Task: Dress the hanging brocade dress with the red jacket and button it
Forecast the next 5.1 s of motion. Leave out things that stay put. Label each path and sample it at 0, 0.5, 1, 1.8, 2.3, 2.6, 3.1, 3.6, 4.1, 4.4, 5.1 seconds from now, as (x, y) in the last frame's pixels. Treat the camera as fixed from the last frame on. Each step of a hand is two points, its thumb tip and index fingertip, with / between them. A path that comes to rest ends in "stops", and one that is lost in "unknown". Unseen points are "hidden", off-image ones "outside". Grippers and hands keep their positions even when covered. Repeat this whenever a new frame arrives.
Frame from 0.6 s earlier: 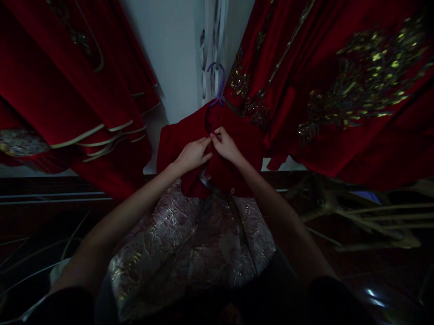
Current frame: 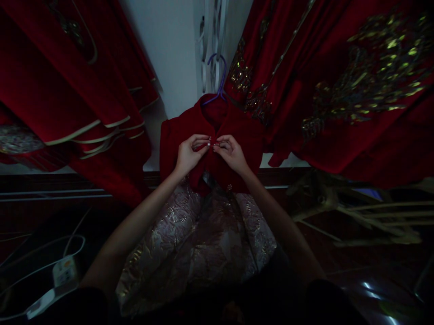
left hand: (209, 147)/(209, 139) (207, 151)/(210, 145) (214, 152)/(214, 149) (216, 150)/(214, 149) (215, 151)/(215, 151) (217, 153)/(220, 150) (211, 145)/(216, 146) (217, 157)/(223, 159) (213, 170)/(211, 166) (213, 173)/(211, 172) (197, 163)/(193, 157)
right hand: (215, 148)/(219, 142) (216, 145)/(216, 142) (218, 145)/(217, 141) (218, 147)/(218, 142) (218, 148)/(220, 142) (219, 150)/(221, 143) (213, 174)/(219, 149) (241, 165)/(240, 157) (216, 176)/(219, 165) (213, 177)/(218, 167) (201, 162)/(200, 159)

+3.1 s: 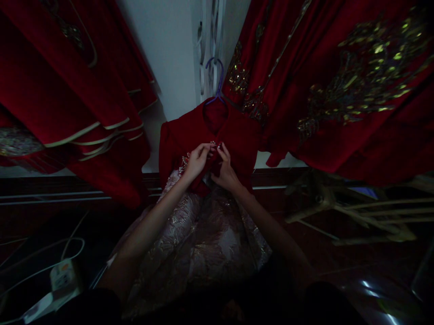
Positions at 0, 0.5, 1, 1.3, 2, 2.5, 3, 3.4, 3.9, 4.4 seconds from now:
left hand: (209, 146)/(214, 146) (216, 158)/(221, 160) (212, 170)/(209, 166) (212, 174)/(209, 172) (196, 164)/(191, 158) (193, 162)/(192, 157) (190, 164)/(189, 159) (190, 180)/(192, 175) (191, 181)/(195, 178) (194, 181)/(195, 177)
right hand: (211, 174)/(217, 150) (239, 165)/(238, 157) (215, 176)/(218, 165) (212, 177)/(217, 167) (200, 163)/(199, 160) (198, 159)/(195, 158) (201, 164)/(203, 160) (231, 165)/(229, 164) (214, 178)/(214, 173) (205, 182)/(206, 179)

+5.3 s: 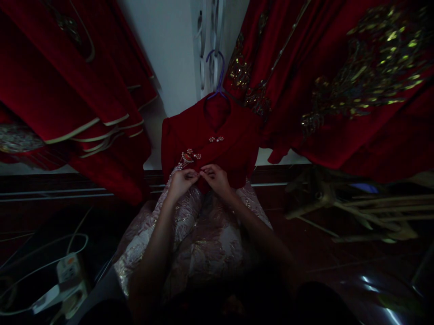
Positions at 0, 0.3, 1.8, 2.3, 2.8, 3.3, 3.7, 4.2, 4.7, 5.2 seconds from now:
left hand: (200, 176)/(198, 174) (199, 175)/(199, 174) (202, 182)/(200, 178) (203, 180)/(200, 179) (201, 179)/(199, 179) (203, 180)/(200, 179) (203, 178)/(199, 180) (195, 156)/(195, 155) (197, 154)/(196, 154) (219, 143)/(221, 140)
right hand: (202, 173)/(202, 169) (203, 171)/(201, 168) (216, 170)/(213, 169) (213, 174)/(210, 171) (210, 177)/(207, 173) (209, 178)/(207, 174) (208, 179)/(206, 175) (212, 181)/(212, 178) (215, 181)/(215, 177) (233, 191)/(231, 186)

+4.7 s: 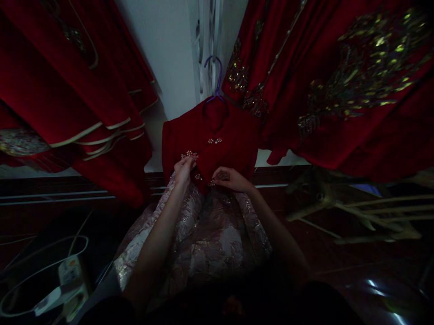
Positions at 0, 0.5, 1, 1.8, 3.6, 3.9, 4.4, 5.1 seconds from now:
red jacket: (212, 144) (215, 145) (217, 145) (213, 146) (208, 126) (209, 127) (175, 166) (178, 176)
pink brocade dress: (203, 235) (203, 235) (203, 235) (203, 235) (204, 222) stops
left hand: (196, 156)/(196, 156) (218, 145)/(220, 142) (221, 146)/(221, 143) (222, 147)/(220, 144) (187, 136)/(179, 129) unknown
right hand: (214, 182)/(214, 179) (232, 192)/(230, 187) (236, 187)/(231, 181) (232, 187)/(226, 183) (242, 126)/(245, 128) (249, 127)/(249, 125) (255, 129)/(253, 131) (266, 137)/(265, 138)

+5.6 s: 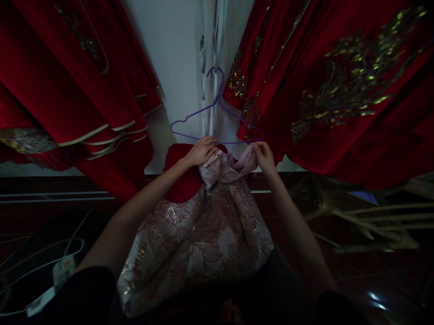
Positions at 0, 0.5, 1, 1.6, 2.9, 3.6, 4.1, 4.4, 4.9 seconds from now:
red jacket: (181, 177) (181, 177) (181, 177) (181, 177) (181, 177) (178, 179) (186, 156) (190, 149) (187, 145)
pink brocade dress: (205, 229) (203, 228) (207, 227) (204, 225) (201, 224) (204, 225) (207, 222) (207, 218) (200, 224)
left hand: (217, 150)/(219, 150) (214, 157)/(216, 156) (221, 151)/(221, 154) (161, 140)/(164, 141) (181, 122)/(179, 122) (169, 168)/(169, 167) (194, 107)/(191, 110) (192, 110)/(189, 114) (185, 113)/(187, 118)

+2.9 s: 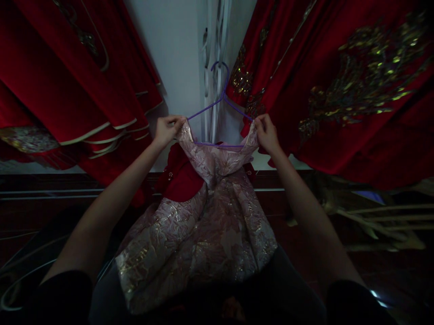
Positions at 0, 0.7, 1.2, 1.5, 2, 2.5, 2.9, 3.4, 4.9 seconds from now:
red jacket: (181, 179) (180, 178) (187, 155) (192, 149) (190, 144) (200, 141) (206, 141) (212, 142) (214, 137)
pink brocade dress: (206, 226) (210, 226) (213, 224) (212, 219) (205, 226) stops
left hand: (183, 119)/(182, 120) (172, 166)/(172, 165) (197, 104)/(194, 107) (195, 107)/(192, 111) (188, 110)/(190, 115) (195, 116)/(193, 121) (197, 119)/(195, 123) (201, 131)/(201, 127) (200, 142)/(199, 138)
right hand: (259, 118)/(254, 119) (257, 118)/(252, 121) (259, 120)/(256, 125) (234, 131)/(240, 136) (216, 140)/(220, 141) (237, 113)/(240, 109) (284, 122)/(281, 118) (253, 130)/(253, 132) (250, 137)/(254, 138)

